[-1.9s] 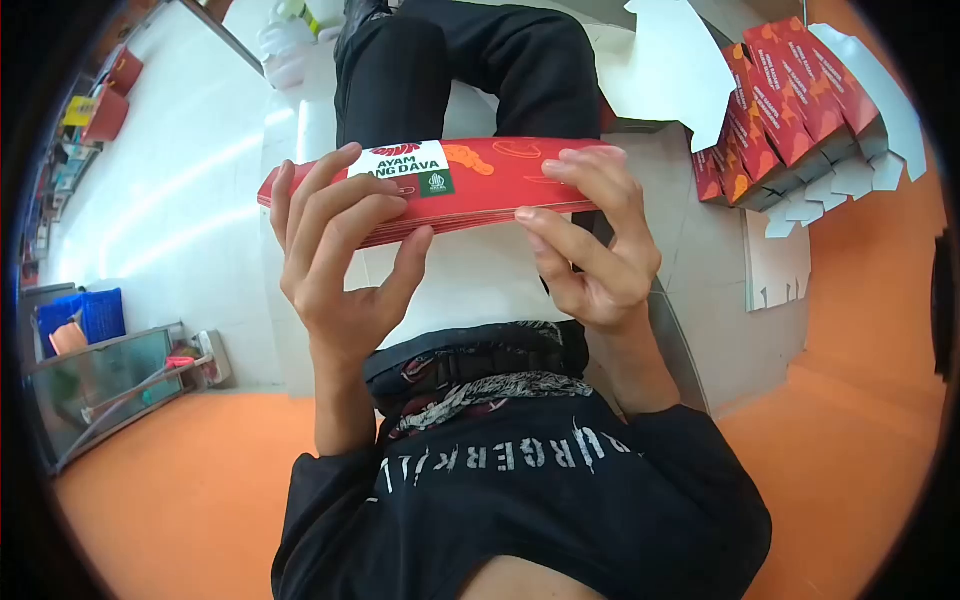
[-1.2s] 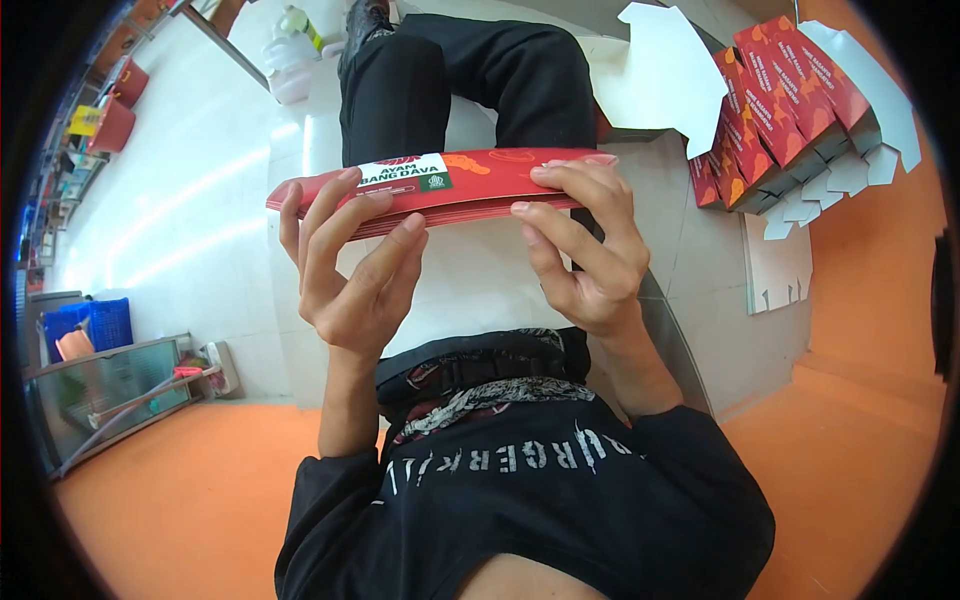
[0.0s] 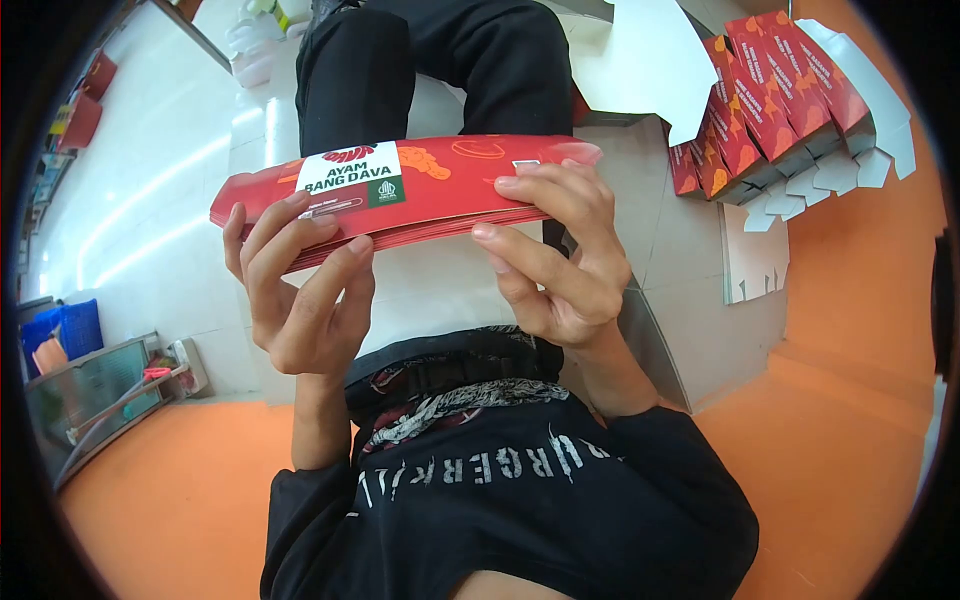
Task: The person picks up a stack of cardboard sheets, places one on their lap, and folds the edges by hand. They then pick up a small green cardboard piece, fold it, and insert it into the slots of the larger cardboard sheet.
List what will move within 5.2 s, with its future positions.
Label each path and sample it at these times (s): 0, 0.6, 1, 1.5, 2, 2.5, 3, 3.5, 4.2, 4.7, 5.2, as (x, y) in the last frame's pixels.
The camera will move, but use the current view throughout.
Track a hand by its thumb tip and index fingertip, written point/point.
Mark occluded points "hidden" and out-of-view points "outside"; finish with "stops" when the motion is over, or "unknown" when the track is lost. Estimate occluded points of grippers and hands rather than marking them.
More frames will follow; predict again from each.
stack of red and green printed cardboard box sheets: (427, 267) (422, 267) (421, 269) (425, 267) (465, 261) (486, 254) (481, 249) (486, 246) (475, 230) (469, 232) (470, 239)
single flat cardboard box sheet, white with red and green print: (756, 255) (756, 255) (756, 255) (756, 255) (756, 255) (756, 255) (766, 242) (850, 257) (782, 262) (786, 259) (862, 256)
left hand: (361, 239)/(363, 243) (363, 239)/(364, 239) (361, 239)/(362, 238) (360, 237)/(359, 240) (332, 231)/(332, 230) (342, 225)/(352, 217) (334, 233)/(344, 222) (328, 226)/(330, 203) (316, 212)/(311, 182) stops
right hand: (499, 262)/(482, 232) (489, 252)/(484, 228) (490, 254)/(484, 230) (491, 254)/(485, 229) (745, 228)/(751, 219) (727, 260)/(738, 251) (745, 256)/(745, 247) (877, 307)/(874, 306) (742, 260)/(743, 254) (755, 260)/(758, 251) (908, 303)/(909, 296)

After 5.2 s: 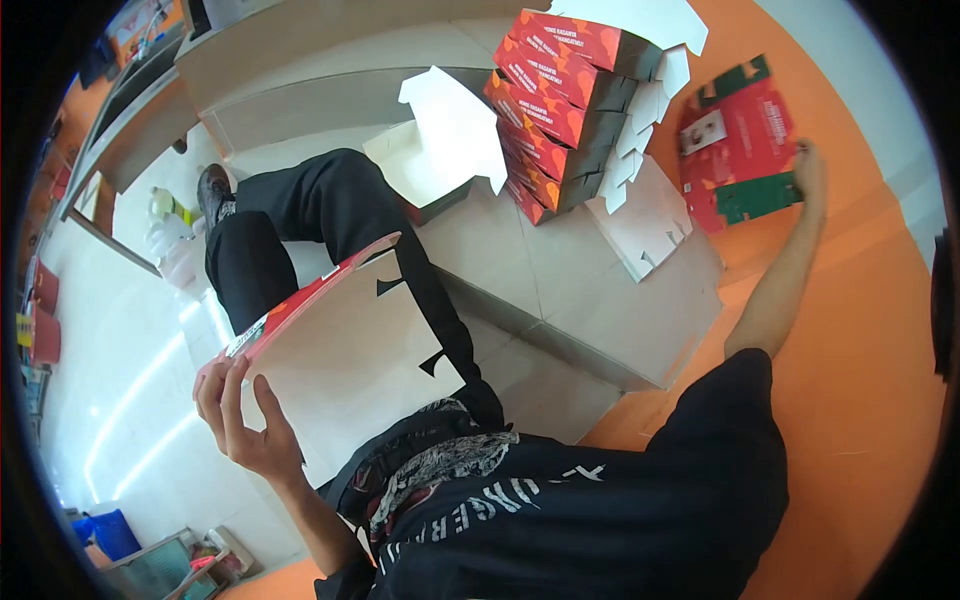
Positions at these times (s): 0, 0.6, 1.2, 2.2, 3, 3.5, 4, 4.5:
stack of red and green printed cardboard box sheets: (342, 357) (299, 385) (251, 333) (315, 314) (305, 312) (313, 313) (314, 312) (314, 304)
single flat cardboard box sheet, white with red and green print: (738, 145) outside hidden hidden hidden hidden hidden hidden
left hand: (250, 377)/(236, 357) (237, 365)/(220, 358) (160, 250)/(155, 242) (244, 239)/(220, 213) (206, 306)/(188, 248) (213, 292)/(202, 248) (209, 286)/(199, 234) (210, 281)/(201, 230)
right hand: (799, 144)/(797, 138) outside (421, 372)/(391, 365) (378, 227)/(338, 169) (380, 217)/(330, 168) (383, 220)/(343, 156) (374, 222)/(337, 151) (373, 214)/(363, 174)

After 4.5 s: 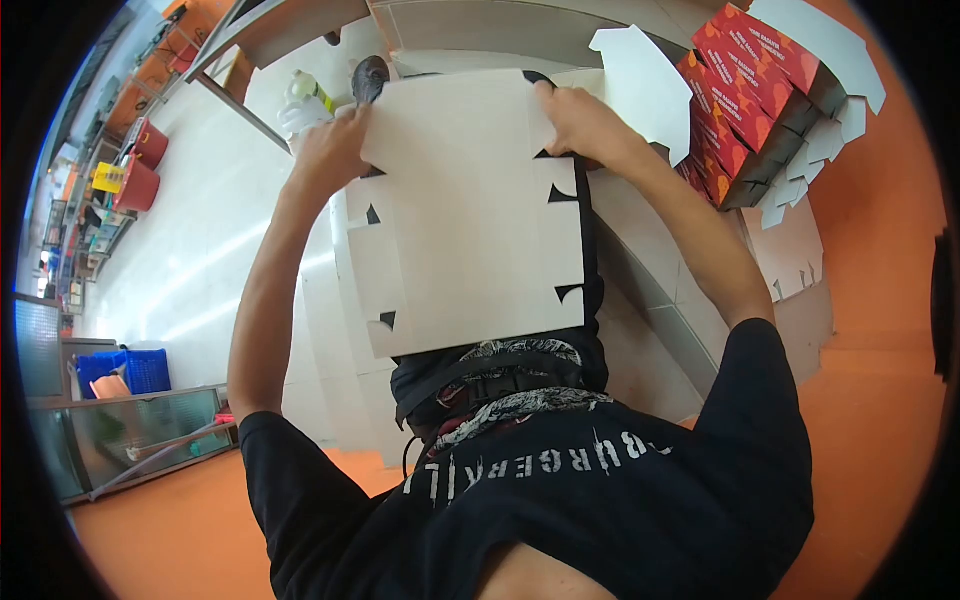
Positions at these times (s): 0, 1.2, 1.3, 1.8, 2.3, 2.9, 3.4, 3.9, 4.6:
stack of red and green printed cardboard box sheets: (468, 207) (471, 213) (469, 216) (470, 215) (463, 203) (463, 197) (465, 222) (450, 212) (458, 174)
left hand: (360, 154)/(365, 103) (389, 304)/(350, 266) (385, 316)/(346, 250) (391, 322)/(404, 236) (384, 303)/(386, 238) (382, 294)/(390, 233) (441, 322)/(444, 287) (446, 329)/(448, 299) (434, 262)/(441, 256)
right hand: (555, 142)/(554, 101) (579, 251)/(590, 203) (587, 268)/(585, 202) (575, 279)/(543, 211) (572, 267)/(541, 194) (573, 257)/(540, 193) (569, 261)/(542, 195) (542, 300)/(522, 246) (502, 266)/(492, 253)

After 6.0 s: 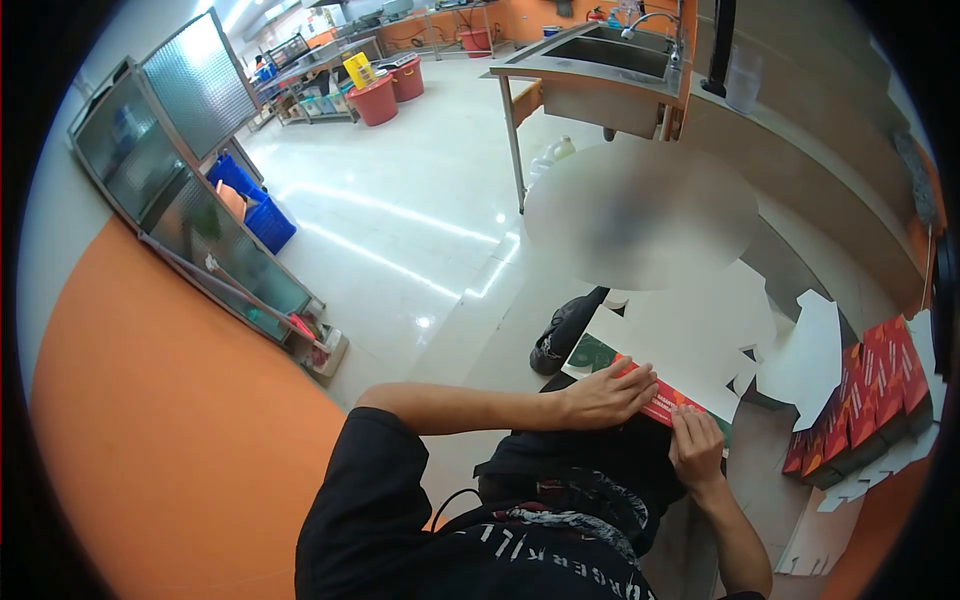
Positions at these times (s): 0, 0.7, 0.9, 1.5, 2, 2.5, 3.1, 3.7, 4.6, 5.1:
stack of red and green printed cardboard box sheets: (678, 327) (679, 323) (681, 321) (685, 319) (690, 335) (684, 352) (663, 370) (648, 399) (670, 357) (662, 366)
left hand: (632, 409)/(652, 383) (618, 382)/(633, 355) (616, 379)/(628, 352) (623, 374)/(642, 348) (615, 378)/(644, 348) (599, 408)/(620, 394) (580, 449)/(600, 429) (538, 483)/(542, 449) (545, 416)/(558, 382) (544, 434)/(558, 398)
right hand: (678, 428)/(677, 410) (683, 420)/(682, 403) (680, 425)/(683, 404) (687, 416)/(690, 397) (673, 427)/(687, 399) (661, 446)/(665, 441) (646, 469)/(651, 448) (669, 514)/(684, 486) (685, 476)/(711, 455) (660, 493)/(683, 468)

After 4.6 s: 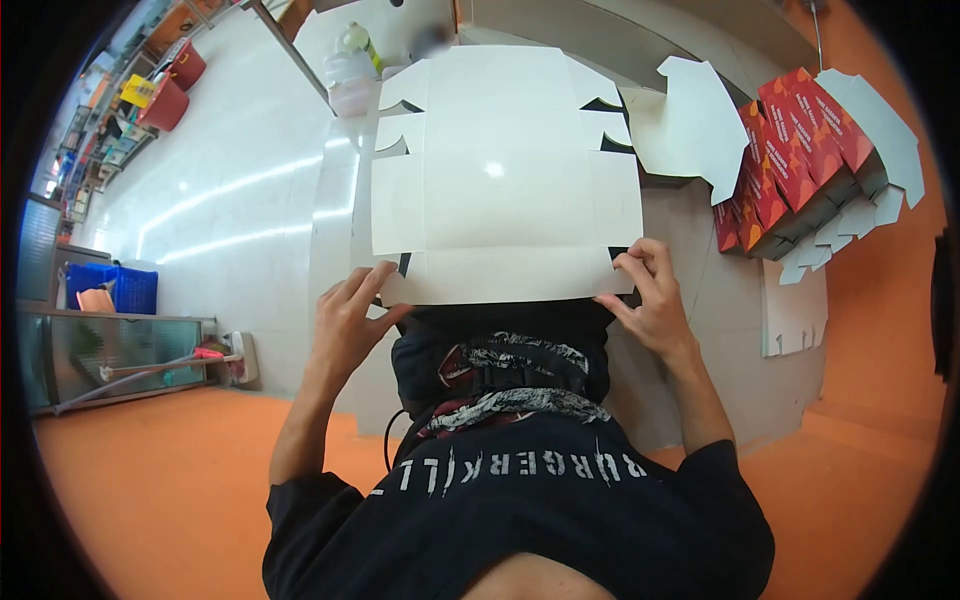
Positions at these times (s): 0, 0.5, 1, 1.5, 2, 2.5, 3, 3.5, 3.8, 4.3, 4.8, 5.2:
stack of red and green printed cardboard box sheets: (507, 172) (510, 186) (519, 198) (520, 199) (525, 198) (524, 196) (537, 188) (567, 179) (568, 163) (579, 188) (576, 207) (546, 208)
left hand: (403, 306)/(390, 264) (420, 322)/(409, 278) (423, 325)/(416, 285) (465, 332)/(491, 292) (464, 331)/(484, 294) (474, 329)/(491, 297) (480, 248)/(503, 230) (566, 115)/(567, 102) (555, 91)/(551, 79) (567, 128)/(556, 120) (533, 163)/(526, 146) (489, 219)/(485, 157)
right hand: (601, 297)/(619, 264) (586, 324)/(598, 287) (549, 222)/(546, 191) (530, 205)/(531, 179) (538, 201)/(541, 179) (535, 197)/(538, 178) (522, 219)/(521, 209) (577, 188)/(570, 175) (702, 182)/(671, 169) (642, 255)/(641, 250) (607, 239)/(604, 222) (591, 243)/(588, 208)

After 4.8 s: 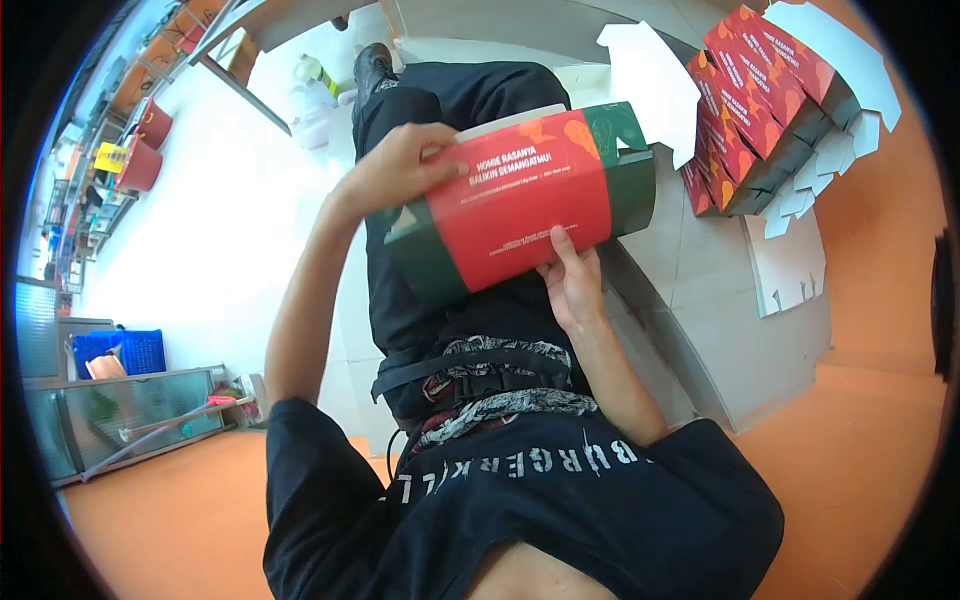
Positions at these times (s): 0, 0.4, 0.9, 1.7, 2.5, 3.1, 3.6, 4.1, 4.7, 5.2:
stack of red and green printed cardboard box sheets: (521, 202) (477, 213) (446, 195) (399, 192) (389, 200) (351, 173) (317, 270) (327, 181) (384, 175) (349, 130)
left hand: (464, 168)/(458, 153) (413, 240)/(398, 180) (381, 196)/(376, 174) (354, 215)/(355, 197) (348, 225)/(349, 199) (331, 217)/(333, 184) (292, 254)/(291, 198) (300, 235)/(299, 199) (333, 211)/(333, 179) (316, 198)/(304, 169)
right hand: (560, 228)/(557, 210) (536, 238)/(531, 202) (482, 187)/(482, 169) (446, 212)/(437, 210) (438, 214)/(432, 214) (383, 217)/(381, 181) (403, 204)/(356, 170) (413, 240)/(414, 215) (420, 169)/(417, 166) (507, 100)/(487, 77)

